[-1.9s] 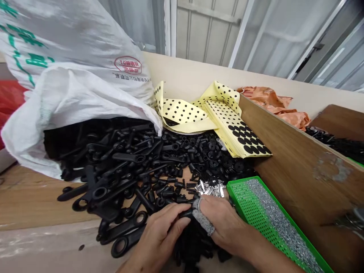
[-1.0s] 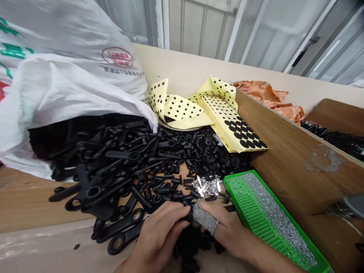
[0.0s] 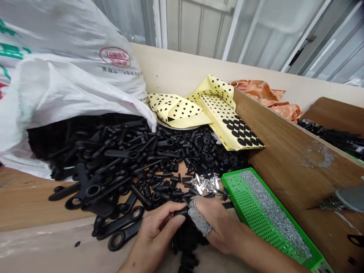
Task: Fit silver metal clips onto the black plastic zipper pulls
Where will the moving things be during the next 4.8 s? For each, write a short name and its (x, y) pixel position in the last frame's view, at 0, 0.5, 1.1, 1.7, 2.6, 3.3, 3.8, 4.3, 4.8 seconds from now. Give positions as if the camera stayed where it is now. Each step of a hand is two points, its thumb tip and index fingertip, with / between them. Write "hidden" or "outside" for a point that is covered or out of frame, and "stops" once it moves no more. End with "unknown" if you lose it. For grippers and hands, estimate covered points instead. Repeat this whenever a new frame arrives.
small black plastic cylindrical part: (183, 212) (182, 212) (181, 213) (166, 179) hidden hidden hidden hidden hidden
small black plastic cylindrical part: hidden hidden hidden hidden hidden hidden (184, 164) (185, 180) (180, 191)
left hand: (183, 217)/(188, 211) (181, 217)/(188, 212) (181, 216)/(186, 211) (164, 179)/(169, 177) (182, 171)/(185, 175) (178, 162)/(182, 164) (180, 163)/(186, 161) (184, 182)/(189, 180) (177, 193)/(184, 191)
right hand: (197, 219)/(197, 224) (195, 220)/(196, 226) (199, 217)/(194, 221) (193, 179)/(188, 179) (197, 174)/(193, 175) (209, 171)/(204, 168) (209, 174)/(203, 173) (196, 186)/(193, 191) (192, 190)/(190, 200)

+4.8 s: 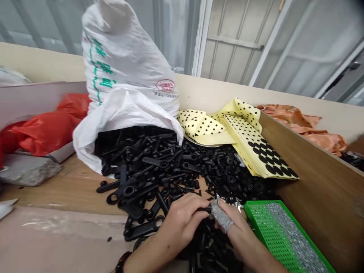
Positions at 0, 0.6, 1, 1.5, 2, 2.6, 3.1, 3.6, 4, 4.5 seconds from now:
small black plastic cylindrical part: (207, 209) (207, 213) (205, 219) (201, 217) (202, 221) (193, 203) hidden hidden hidden hidden
small black plastic cylindrical part: hidden hidden hidden hidden hidden hidden hidden hidden (201, 179) (207, 192)
left hand: (207, 211)/(212, 211) (206, 213)/(207, 210) (204, 218)/(208, 217) (201, 221)/(205, 220) (201, 222)/(206, 221) (193, 206)/(195, 203) (194, 192)/(198, 195) (197, 183)/(201, 188) (204, 182)/(206, 183) (209, 196)/(213, 192)
right hand: (218, 212)/(216, 222) (218, 222)/(215, 226) (216, 226)/(221, 239) (213, 223)/(220, 232) (215, 233)/(217, 239) (215, 200)/(213, 203) (206, 200)/(201, 193) (209, 200)/(203, 193) (220, 188)/(216, 188) (218, 195)/(218, 197)

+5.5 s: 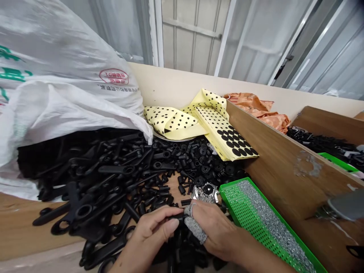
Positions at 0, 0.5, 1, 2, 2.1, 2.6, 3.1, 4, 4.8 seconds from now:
small black plastic cylindrical part: (180, 217) (180, 232) (179, 236) (176, 240) (176, 245) (171, 235) hidden hidden hidden
left hand: (177, 220)/(185, 214) (173, 237)/(184, 227) (178, 232)/(183, 235) (166, 257)/(176, 245) (166, 256)/(175, 244) (165, 242)/(172, 230) (156, 201)/(160, 199) (156, 198)/(162, 198) (165, 180)/(169, 184)
right hand: (203, 232)/(189, 227) (194, 231)/(190, 240) (195, 243)/(192, 244) (188, 247)/(194, 259) (190, 254)/(196, 260) (183, 231)/(186, 252) (195, 194)/(191, 194) (191, 188)/(188, 191) (196, 193)/(193, 188)

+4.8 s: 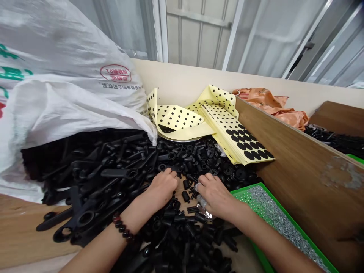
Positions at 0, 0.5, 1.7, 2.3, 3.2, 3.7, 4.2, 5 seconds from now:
small black plastic cylindrical part: hidden hidden (187, 186) (189, 205) (186, 238) (177, 265) (173, 260) (171, 193)
left hand: (170, 185)/(175, 188) (172, 184)/(176, 186) (184, 189)/(188, 189) (187, 211)/(195, 204) (184, 247)/(195, 234) outside/(186, 266) outside/(183, 260) (166, 194)/(173, 191)
right hand: (204, 200)/(200, 194) (200, 199)/(195, 195) (204, 192)/(197, 194) (215, 214)/(203, 211) (205, 244)/(198, 249) outside (196, 269)/outside (198, 208)/(194, 205)

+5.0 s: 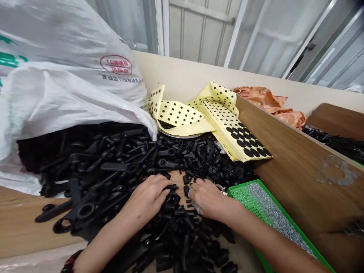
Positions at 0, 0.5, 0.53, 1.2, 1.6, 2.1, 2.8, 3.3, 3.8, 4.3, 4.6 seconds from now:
small black plastic cylindrical part: hidden hidden hidden (189, 188) (192, 193) (196, 196) (195, 212) (193, 216) (191, 223) (191, 231) (189, 227)
left hand: (167, 188)/(173, 186) (181, 181)/(187, 184) (181, 181)/(187, 184) (189, 191)/(195, 191) (196, 198)/(199, 195) (197, 197)/(199, 199) (197, 215)/(202, 212) (193, 220)/(200, 215) (192, 229)/(199, 225) (191, 236)/(199, 229) (194, 233)/(196, 232)
right hand: (197, 202)/(193, 199) (204, 196)/(200, 196) (205, 195)/(201, 196) (209, 196)/(201, 195) (202, 194)/(204, 197) (209, 197)/(205, 199) (220, 225)/(209, 222) (207, 224)/(208, 234) (205, 233)/(208, 242) (204, 230)/(205, 242) (203, 240)/(201, 239)

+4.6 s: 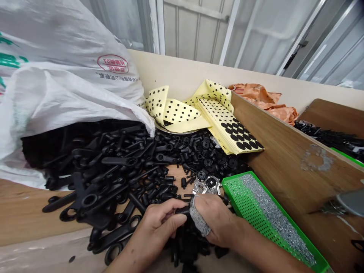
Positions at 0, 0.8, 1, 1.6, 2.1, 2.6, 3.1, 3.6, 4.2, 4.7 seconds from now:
small black plastic cylindrical part: (184, 211) (163, 185) (161, 184) hidden hidden hidden hidden hidden hidden hidden
small black plastic cylindrical part: hidden hidden hidden hidden hidden hidden (197, 175) (194, 193) (191, 207) (188, 214)
left hand: (187, 214)/(190, 215) (165, 189)/(168, 185) (161, 187)/(163, 183) (178, 171)/(182, 174) (180, 167)/(184, 170) (178, 170)/(181, 173) (196, 181)/(198, 180) (194, 197)/(198, 194) (188, 209)/(196, 206) (187, 215)/(193, 215)
right hand: (196, 221)/(195, 221) (194, 184)/(194, 190) (196, 191)/(193, 191) (200, 187)/(196, 186) (206, 174)/(201, 173) (203, 169)/(203, 167) (207, 174)/(204, 174) (217, 203)/(209, 201) (204, 209)/(200, 218) (204, 223)/(200, 226)

